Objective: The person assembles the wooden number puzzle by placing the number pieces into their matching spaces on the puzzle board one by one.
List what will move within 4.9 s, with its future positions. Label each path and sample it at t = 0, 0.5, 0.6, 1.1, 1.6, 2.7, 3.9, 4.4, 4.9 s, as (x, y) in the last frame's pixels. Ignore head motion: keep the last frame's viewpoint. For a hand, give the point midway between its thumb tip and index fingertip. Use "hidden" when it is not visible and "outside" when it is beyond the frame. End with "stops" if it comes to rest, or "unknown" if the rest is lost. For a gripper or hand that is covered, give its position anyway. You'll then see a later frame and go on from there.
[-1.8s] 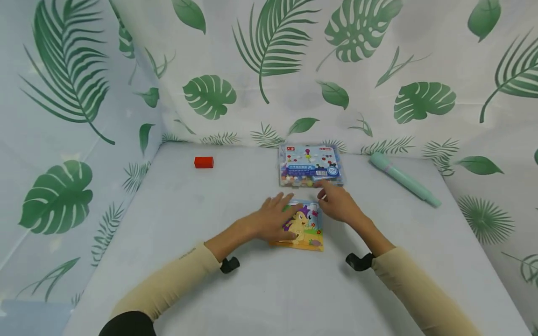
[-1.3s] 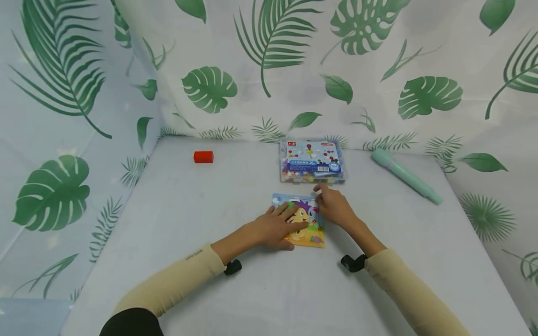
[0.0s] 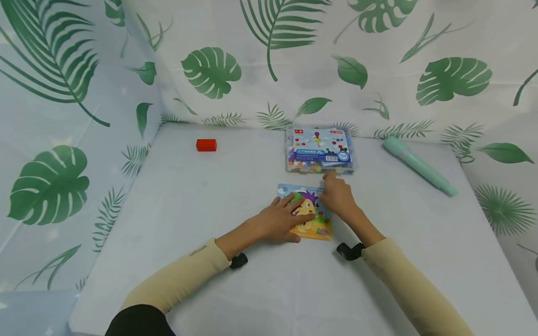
jigsaw piece with cloud and pink butterfly: (316, 197) (316, 197) (317, 197) (319, 197) (319, 197) (377, 213) (383, 215) stops

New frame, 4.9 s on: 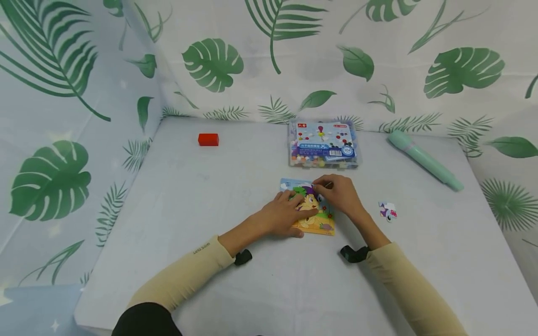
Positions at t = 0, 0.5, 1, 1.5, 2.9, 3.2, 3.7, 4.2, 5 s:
jigsaw piece with purple spikes and green leaves: (307, 189) (358, 200) (366, 208) stops
jigsaw piece with blue sky and treetop: (289, 187) (289, 187) (289, 187) (289, 187) (289, 186) (291, 187) (351, 206) (343, 206) hidden
right hand: (322, 186) (371, 195) (382, 204) (382, 201) (307, 186) (312, 183) (366, 199) (359, 202) (332, 202)

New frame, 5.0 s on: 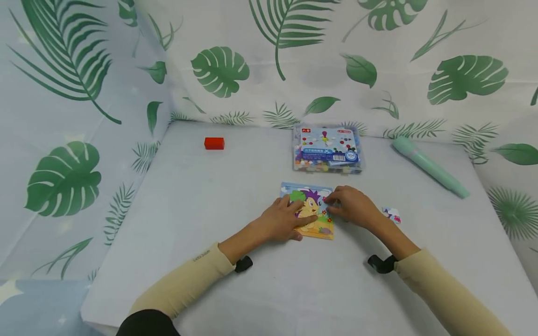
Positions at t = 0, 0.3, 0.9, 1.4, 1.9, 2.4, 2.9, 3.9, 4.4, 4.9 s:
jigsaw piece with hedgehog nose and red flower: (321, 212) (321, 212) (322, 211) (390, 239) (391, 240) stops
jigsaw piece with hedgehog face: (308, 210) (308, 210) (308, 210) (308, 210) (308, 210) (308, 210) (308, 210) (307, 210) (370, 232) (371, 237)
right hand: (335, 206) (335, 207) (341, 206) (408, 231) (409, 236) (410, 237) (362, 210) (324, 202) (384, 220) (386, 230)

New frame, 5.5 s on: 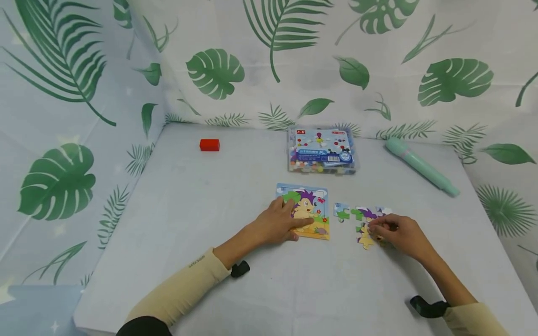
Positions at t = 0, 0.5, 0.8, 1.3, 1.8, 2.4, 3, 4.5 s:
jigsaw piece with purple spikes and flower: hidden hidden (285, 204) (289, 202) (297, 200) (346, 235) (344, 234) hidden
right hand: (380, 226) (321, 205) (303, 203) (302, 201) (316, 195) (361, 228) (358, 228) (331, 221)

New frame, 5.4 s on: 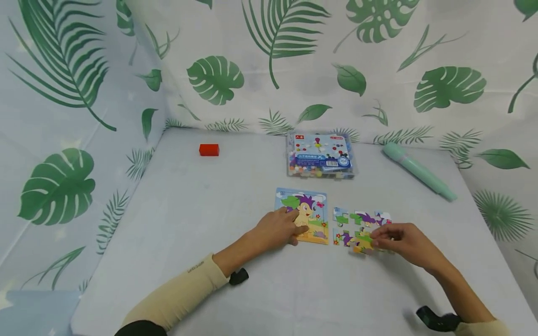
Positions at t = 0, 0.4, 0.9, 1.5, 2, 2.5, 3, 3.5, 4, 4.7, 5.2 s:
jigsaw piece with grass and grey stone: (362, 243) (389, 269) (387, 268) (390, 268) (390, 268) (390, 268) (390, 268) (390, 268) hidden hidden hidden
jigsaw piece with yellow hedgehog belly: (303, 235) (303, 235) (303, 235) (303, 235) (301, 229) (301, 228) (302, 226) (363, 258) (362, 260) (363, 261) hidden
left hand: (313, 237) (313, 237) (312, 237) (303, 236) (297, 237) (296, 238) (297, 239) (296, 238) stops
right hand: (379, 241) (405, 263) (400, 263) (389, 249) (317, 231) (319, 230) (321, 230) (381, 257) (382, 261) (377, 256) (301, 225)

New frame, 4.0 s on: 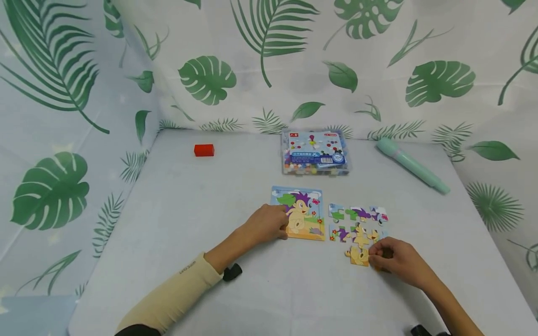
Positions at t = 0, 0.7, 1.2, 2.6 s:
orange jigsaw piece with red stone: hidden hidden (282, 224) (337, 252)
left hand: (293, 236) (292, 235) (289, 234) (282, 234)
right hand: (378, 255) (373, 251) (297, 222) (353, 246)

